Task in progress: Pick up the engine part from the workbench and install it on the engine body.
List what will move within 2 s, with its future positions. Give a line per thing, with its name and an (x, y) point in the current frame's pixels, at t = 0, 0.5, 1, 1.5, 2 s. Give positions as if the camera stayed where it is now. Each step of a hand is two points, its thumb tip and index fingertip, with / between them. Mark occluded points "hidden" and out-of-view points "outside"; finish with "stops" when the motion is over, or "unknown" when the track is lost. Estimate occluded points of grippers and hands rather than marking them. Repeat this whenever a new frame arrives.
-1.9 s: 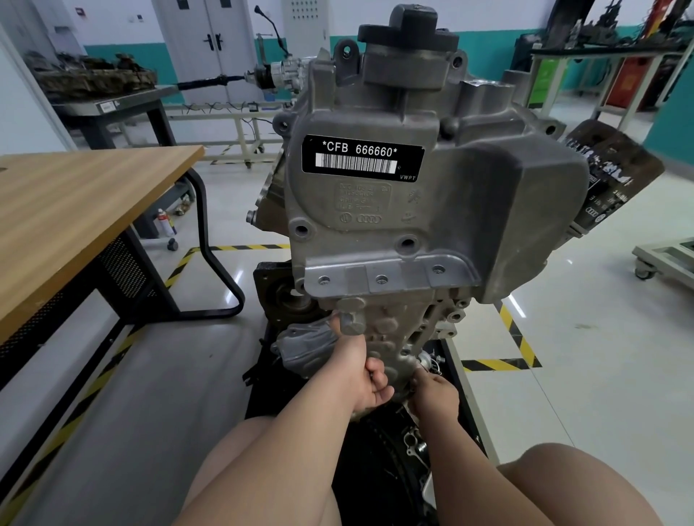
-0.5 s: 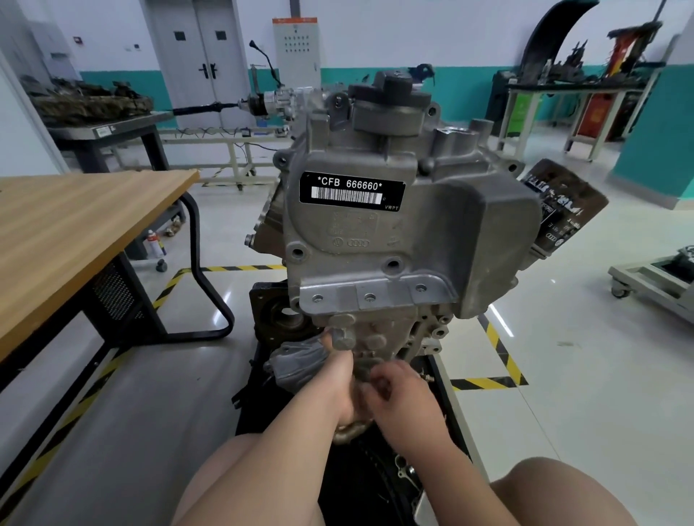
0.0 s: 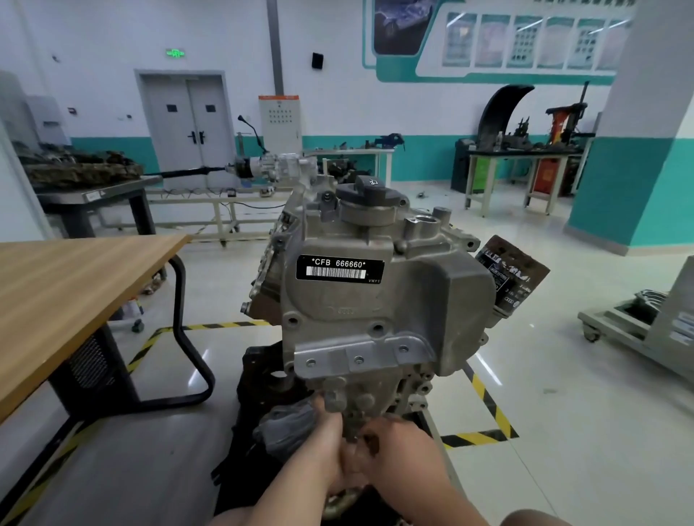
left hand: (338, 396)/(379, 420) (329, 393)/(371, 435) (325, 387)/(372, 437) stops
right hand: (353, 438)/(355, 431) (329, 172)/(330, 175) (328, 177)/(330, 180) (335, 174)/(336, 174) (341, 173)/(340, 177)

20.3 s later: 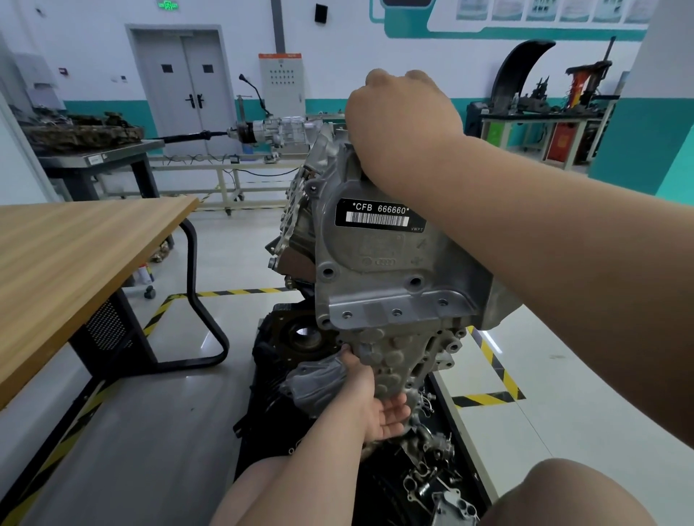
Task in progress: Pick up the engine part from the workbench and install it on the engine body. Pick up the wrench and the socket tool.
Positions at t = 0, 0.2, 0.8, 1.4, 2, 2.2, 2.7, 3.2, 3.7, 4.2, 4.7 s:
left hand: (354, 353)/(392, 393) (349, 345)/(391, 392) (290, 368)/(300, 369) outside outside outside outside outside outside outside outside

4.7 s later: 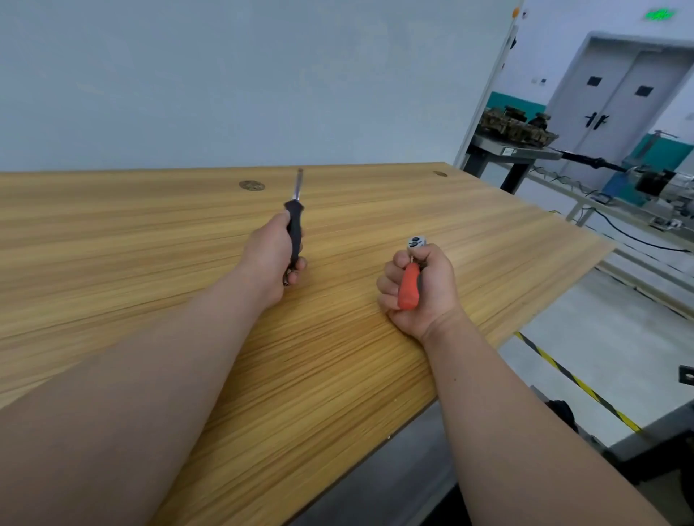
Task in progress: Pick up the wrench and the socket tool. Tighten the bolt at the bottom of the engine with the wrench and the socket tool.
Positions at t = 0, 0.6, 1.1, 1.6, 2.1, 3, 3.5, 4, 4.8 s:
red-handled ratchet wrench: (411, 279) (387, 294) (400, 319) (422, 338) hidden hidden hidden hidden hidden
black-handled socket driver: (294, 226) (324, 252) (345, 254) (359, 263) outside hidden hidden hidden hidden
left hand: (286, 212)/(301, 235) (329, 225)/(324, 247) (350, 240)/(350, 256) (360, 255)/(361, 264) outside unknown
right hand: (404, 253)/(404, 265) (362, 241)/(360, 272) (369, 246)/(377, 293) (378, 248)/(393, 303) outside unknown

